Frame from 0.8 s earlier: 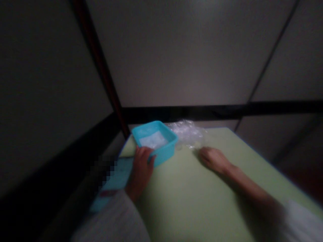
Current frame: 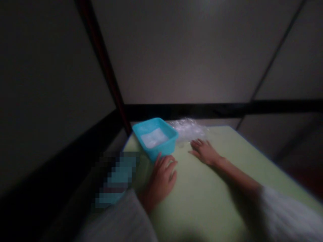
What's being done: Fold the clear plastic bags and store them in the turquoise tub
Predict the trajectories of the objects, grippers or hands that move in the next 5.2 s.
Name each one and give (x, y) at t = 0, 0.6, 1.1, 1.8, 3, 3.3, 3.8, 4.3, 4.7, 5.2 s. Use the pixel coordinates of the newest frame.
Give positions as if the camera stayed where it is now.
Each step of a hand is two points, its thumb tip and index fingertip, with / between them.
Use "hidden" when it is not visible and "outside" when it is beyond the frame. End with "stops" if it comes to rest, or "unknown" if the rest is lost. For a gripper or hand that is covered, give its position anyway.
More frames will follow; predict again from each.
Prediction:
clear plastic bag: hidden hidden (195, 136) (199, 128) (200, 193) (206, 200) (203, 206) (207, 207) (203, 203) (205, 205)
left hand: (174, 170)/(180, 166) (165, 163)/(169, 158) (168, 166)/(173, 162) (168, 166)/(173, 158) (191, 208)/(193, 212) (199, 238)/(197, 228) (191, 205)/(190, 211) (199, 223)/(202, 189) (187, 202)/(187, 178) (201, 196)/(199, 172)
right hand: (190, 152)/(190, 144) (202, 153)/(201, 156) (204, 141)/(203, 140) (205, 139)/(202, 127) (213, 188)/(213, 192) (208, 176)/(202, 175) (208, 185)/(202, 183) (203, 186)/(190, 172) (204, 191)/(194, 167) (199, 180)/(191, 164)

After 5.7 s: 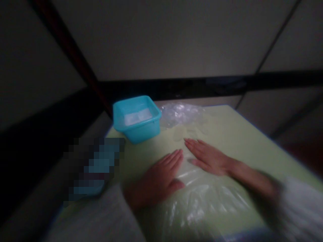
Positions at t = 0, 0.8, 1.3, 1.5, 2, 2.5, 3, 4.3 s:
clear plastic bag: (198, 187) (194, 182) (194, 180) (192, 178) (193, 179) (192, 177) stops
left hand: (184, 186)/(184, 159) (175, 183)/(179, 157) (192, 168)/(190, 148) (186, 172)/(187, 151) (175, 177)/(179, 155) (175, 177)/(178, 154) (194, 185)/(195, 154) (180, 186)/(187, 162)
right hand: (191, 164)/(185, 145) (198, 153)/(191, 138) (197, 150)/(190, 136) (197, 150)/(191, 136) unknown

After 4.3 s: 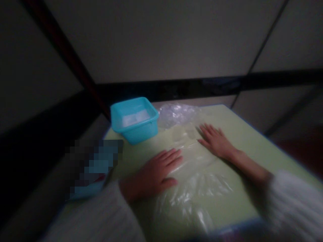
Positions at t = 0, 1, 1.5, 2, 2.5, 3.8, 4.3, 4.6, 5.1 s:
clear plastic bag: (190, 174) (190, 173) (189, 172) (189, 173) (189, 173) (186, 170) stops
left hand: (179, 184)/(185, 160) (176, 180)/(180, 157) (181, 186)/(184, 154) (210, 186)/(210, 160) (199, 191)/(202, 164) unknown
right hand: (199, 141)/(199, 128) (200, 139)/(201, 128) (201, 139)/(202, 129) (202, 139)/(202, 129) (202, 138)/(202, 129) (220, 166)/(205, 133) (220, 165)/(206, 133) (217, 167)/(203, 136) (219, 169)/(204, 136)

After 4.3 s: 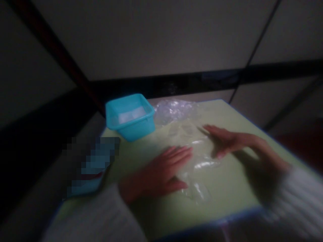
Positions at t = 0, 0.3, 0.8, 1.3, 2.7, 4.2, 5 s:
left hand: (188, 189)/(194, 157) (210, 196)/(216, 164) (198, 199)/(209, 168) (176, 198)/(186, 166) (196, 237)/(206, 193) (187, 182)/(189, 159) (160, 193)/(159, 152)
right hand: (217, 159)/(203, 128) (215, 162)/(201, 131) (216, 164)/(201, 131) (215, 164)/(201, 131) (206, 197)/(180, 151) (209, 198)/(185, 149) (210, 200)/(186, 148)

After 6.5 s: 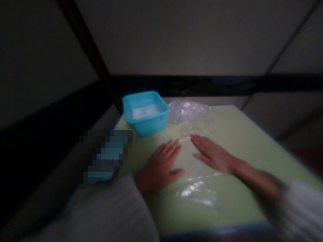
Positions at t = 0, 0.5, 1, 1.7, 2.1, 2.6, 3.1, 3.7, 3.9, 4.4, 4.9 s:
left hand: (184, 173)/(182, 148) (176, 184)/(174, 149) (180, 178)/(176, 148) (188, 178)/(186, 151) (182, 177)/(181, 150) (178, 179)/(176, 150) (180, 175)/(178, 148) (178, 175)/(176, 148) (177, 175)/(176, 149) (175, 187)/(172, 149) (179, 173)/(180, 150)
right hand: (195, 158)/(190, 140) (195, 158)/(190, 139) (199, 157)/(193, 138) (201, 156)/(197, 137) (206, 152)/(202, 134) (207, 152)/(203, 134) (221, 167)/(209, 135) (223, 169)/(211, 136) (224, 169)/(210, 136) (224, 170)/(210, 136) (219, 160)/(210, 128)

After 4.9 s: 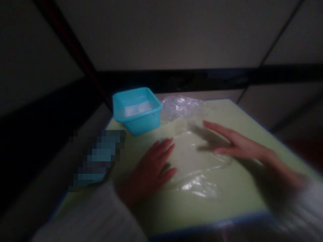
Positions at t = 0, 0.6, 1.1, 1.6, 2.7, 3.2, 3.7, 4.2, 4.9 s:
clear plastic bag: (187, 161) (188, 162) (189, 165) (188, 164) (187, 158) (187, 157) (185, 156) stops
left hand: (175, 170)/(175, 147) (187, 192)/(184, 157) (180, 172)/(178, 149) (170, 168)/(166, 177) (172, 168)/(168, 171) (171, 176)/(168, 169) (185, 185)/(190, 167) (196, 218)/(202, 173) (196, 220)/(201, 174)
right hand: (213, 155)/(204, 123) (219, 208)/(186, 155) (228, 214)/(191, 168) (228, 201)/(224, 209) (206, 156)/(200, 151) (203, 150)/(200, 144) (203, 141)/(201, 137) (198, 148)/(194, 142) (197, 144)/(190, 141)

